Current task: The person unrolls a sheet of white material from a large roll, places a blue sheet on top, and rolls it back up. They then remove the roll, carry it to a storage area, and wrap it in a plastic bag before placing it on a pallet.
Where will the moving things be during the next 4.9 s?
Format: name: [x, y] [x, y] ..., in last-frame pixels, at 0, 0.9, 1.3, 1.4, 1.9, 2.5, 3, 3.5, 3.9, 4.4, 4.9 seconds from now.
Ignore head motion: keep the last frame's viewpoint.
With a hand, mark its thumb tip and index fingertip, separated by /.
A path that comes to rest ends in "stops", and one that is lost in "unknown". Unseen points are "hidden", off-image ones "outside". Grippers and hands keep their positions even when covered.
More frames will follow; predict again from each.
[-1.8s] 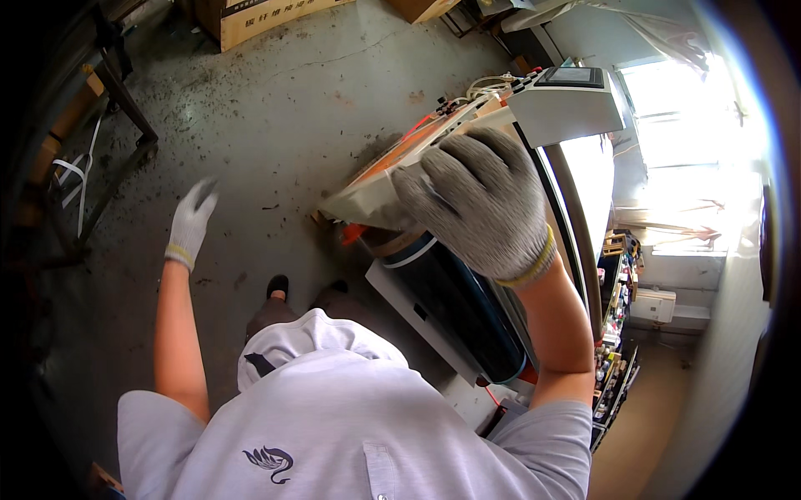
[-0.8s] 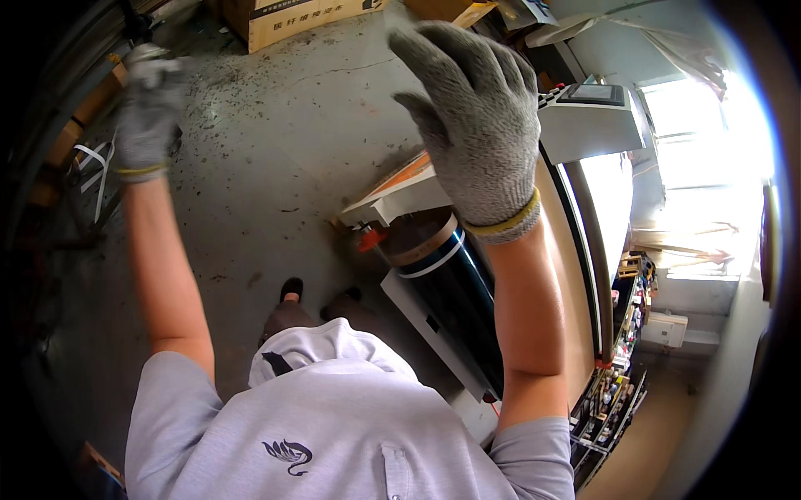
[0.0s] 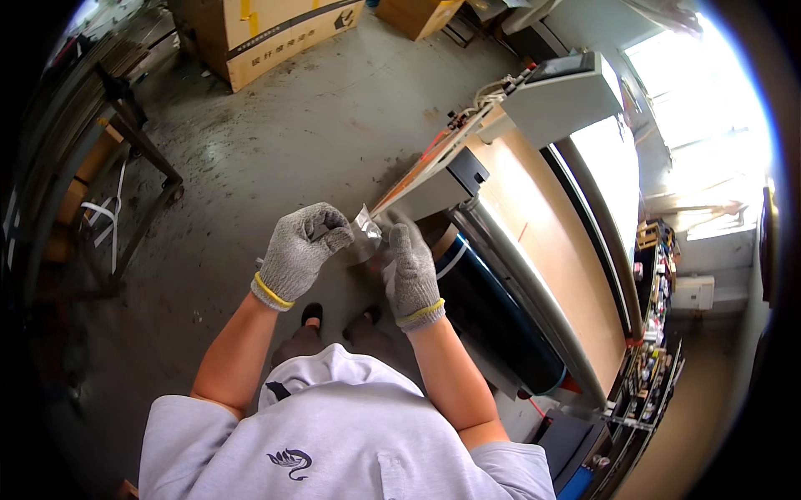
clear tape strip: [367, 227] [466, 355] [466, 417] [462, 419] [453, 411] [468, 394] [472, 401] [463, 395] hidden hidden hidden
left hand: [351, 239]/[346, 231] [402, 310]/[418, 314] [374, 319]/[380, 325] [374, 321]/[378, 327] [381, 319]/[381, 325] [385, 309]/[385, 313] [403, 331]/[401, 331] [357, 307]/[352, 308] [312, 303]/[314, 293] [325, 297]/[324, 286] [338, 265]/[342, 261]
right hand: [390, 227]/[381, 215] [530, 375]/[526, 375] [556, 475]/[555, 473] [545, 482]/[543, 480] [530, 476]/[529, 476] [528, 436]/[527, 437] [538, 444]/[537, 449] [524, 430]/[521, 430] [497, 404]/[496, 407] [500, 398]/[499, 398] [512, 395]/[511, 395]

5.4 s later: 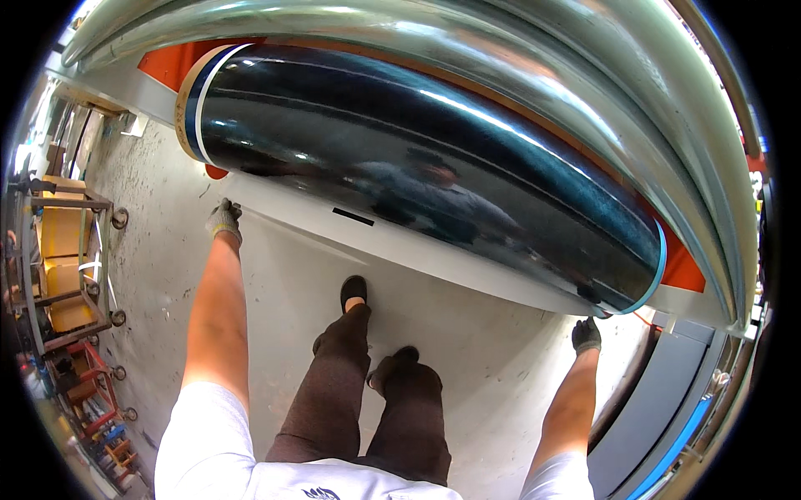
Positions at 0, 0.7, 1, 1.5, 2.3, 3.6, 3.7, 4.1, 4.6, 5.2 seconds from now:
clear tape strip: [394, 272] [394, 279] [407, 267] [398, 258] [402, 255] hidden hidden hidden hidden hidden
large black roll on cardboard core: [419, 162] [419, 162] [419, 162] [419, 162] [417, 163] [366, 170] [397, 190] [424, 185] [490, 219] [417, 185]
left hand: [226, 197]/[228, 201] [217, 227]/[219, 228] [236, 211]/[237, 214] [222, 185]/[227, 185] [227, 169]/[229, 174] [209, 123]/[193, 117] [295, 161]/[290, 133] [348, 165]/[322, 111] [321, 160]/[303, 115] [327, 144]/[296, 97]
right hand: [592, 317]/[582, 316] [592, 314]/[583, 309] [599, 314]/[593, 309] [599, 315]/[591, 309] [469, 281]/[481, 265] [542, 209]/[561, 193] [543, 203]/[557, 189] [482, 212]/[507, 185] [605, 263]/[633, 257] [617, 257]/[640, 264]

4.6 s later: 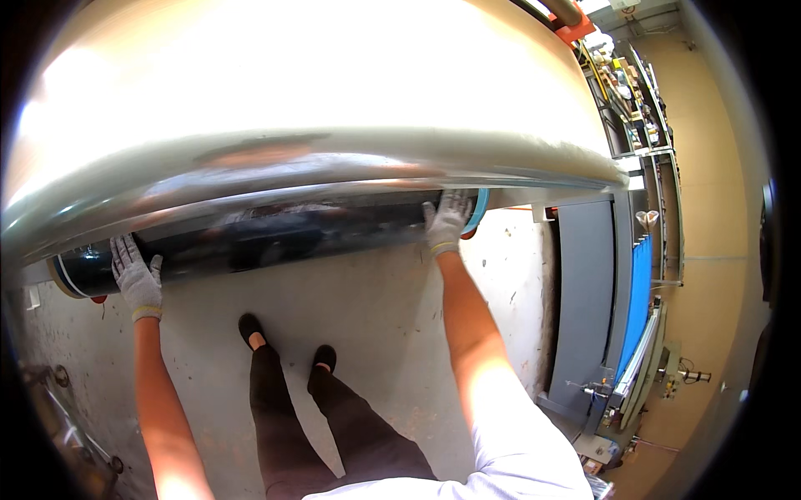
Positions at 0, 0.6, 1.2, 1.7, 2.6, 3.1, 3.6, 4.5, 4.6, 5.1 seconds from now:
large black roll on cardboard core: [282, 231] [230, 233] [212, 252] [216, 270] [312, 298] [351, 375] outside hidden hidden hidden
left hand: [152, 256]/[123, 232] [148, 243]/[112, 221] [101, 241]/[93, 231] [69, 248]/[63, 249] [303, 351]/[288, 367] [327, 424]/[333, 394] outside unknown
right hand: [424, 201]/[453, 181] [432, 190]/[460, 184] [116, 269]/[109, 238] [414, 166]/[433, 143] [516, 222]/[504, 215] [510, 416]/[499, 399] outside unknown

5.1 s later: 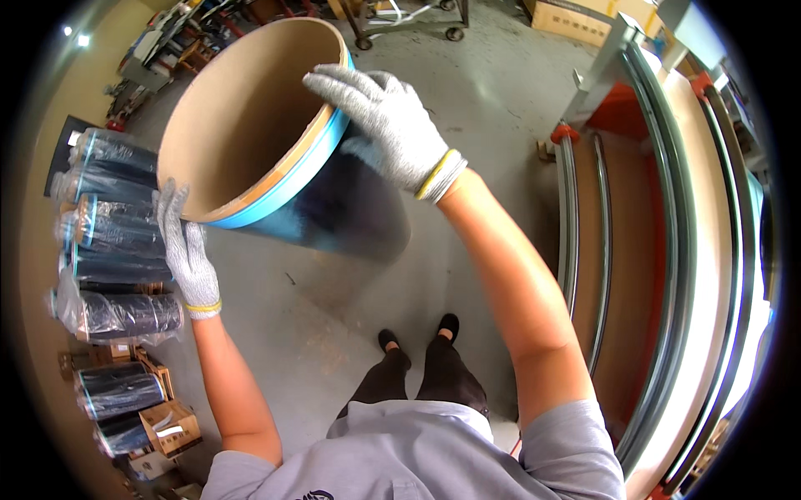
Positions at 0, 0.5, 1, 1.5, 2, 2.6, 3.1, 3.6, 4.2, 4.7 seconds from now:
large black roll on cardboard core: [294, 162] [246, 179] [195, 195] [168, 215] [145, 228] [130, 251] [112, 253] [100, 266] [107, 269] [104, 271]
clear plastic bag: [68, 300] [68, 300] [68, 300] [68, 300] [68, 300] [68, 300] [68, 300] [71, 300] [51, 281] [61, 221]
left hand: [192, 218]/[187, 189] [150, 229]/[159, 232] [180, 237]/[173, 235] [323, 399]/[334, 406] [345, 391]/[360, 397] [237, 394]/[246, 397] [150, 340]/[154, 341] [73, 294]/[84, 292] [53, 284]/[53, 283] [76, 238]/[74, 228]
right hand: [355, 138]/[314, 81] [178, 228]/[158, 203] [184, 148]/[185, 120] [165, 150]/[152, 146] [122, 188]/[123, 168] [98, 234]/[94, 225] [96, 267]/[89, 258] [91, 266]/[85, 258] [96, 262]/[90, 252] [89, 248]/[71, 231]

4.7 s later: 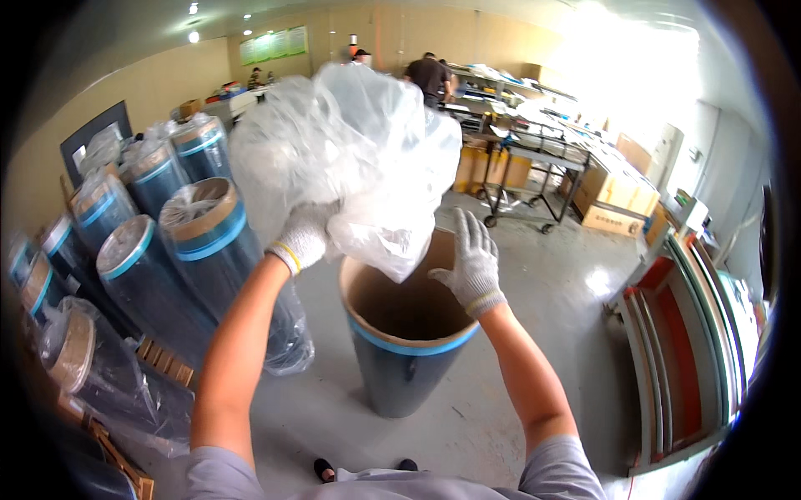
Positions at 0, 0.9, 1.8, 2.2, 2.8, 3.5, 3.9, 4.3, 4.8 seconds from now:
large black roll on cardboard core: [404, 331] [406, 320] [406, 320] [406, 320] [406, 320] [406, 320] [397, 316] [398, 338] [395, 331]
clear plastic bag: [350, 162] [438, 280] [412, 304] [389, 307] [379, 285] [397, 310] [397, 303] [400, 332] [390, 326]
left hand: [337, 225]/[341, 206] [362, 350]/[361, 339] [362, 409]/[358, 402] [335, 394]/[332, 390] [321, 345]/[314, 337] [321, 348]/[309, 337] [382, 348]/[377, 310] [234, 247]/[229, 241] [206, 213]/[204, 224]
right hand: [436, 270]/[461, 212] [455, 389]/[452, 380] [452, 391]/[470, 375] [452, 356]/[454, 352] [456, 372]/[460, 368] [482, 346]/[488, 328] [461, 340]/[478, 318] [477, 377]/[497, 373] [463, 291]/[469, 268]

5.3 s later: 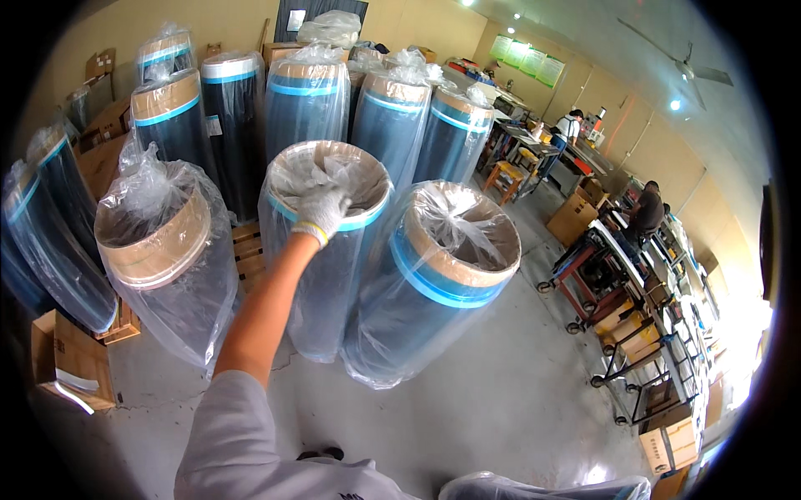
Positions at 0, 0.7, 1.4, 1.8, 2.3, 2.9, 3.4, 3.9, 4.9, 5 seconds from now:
large black roll on cardboard core: [544, 490] outside outside [618, 464] [538, 388] [487, 415] [482, 427] [573, 390] [512, 236] [499, 236]
clear plastic bag: [547, 487] outside outside [624, 458] [541, 384] [491, 401] [492, 409] [563, 375] [521, 283] [512, 286]
left hand: [345, 199]/[342, 197] [405, 148]/[409, 140] outside [627, 440]/[631, 427] [543, 308]/[538, 309] [495, 390]/[493, 384] [482, 468]/[483, 448] [562, 405]/[553, 405] [508, 215]/[499, 217] [501, 217]/[490, 219]
right hand: [622, 466]/[642, 455] [619, 494]/[641, 486] unknown

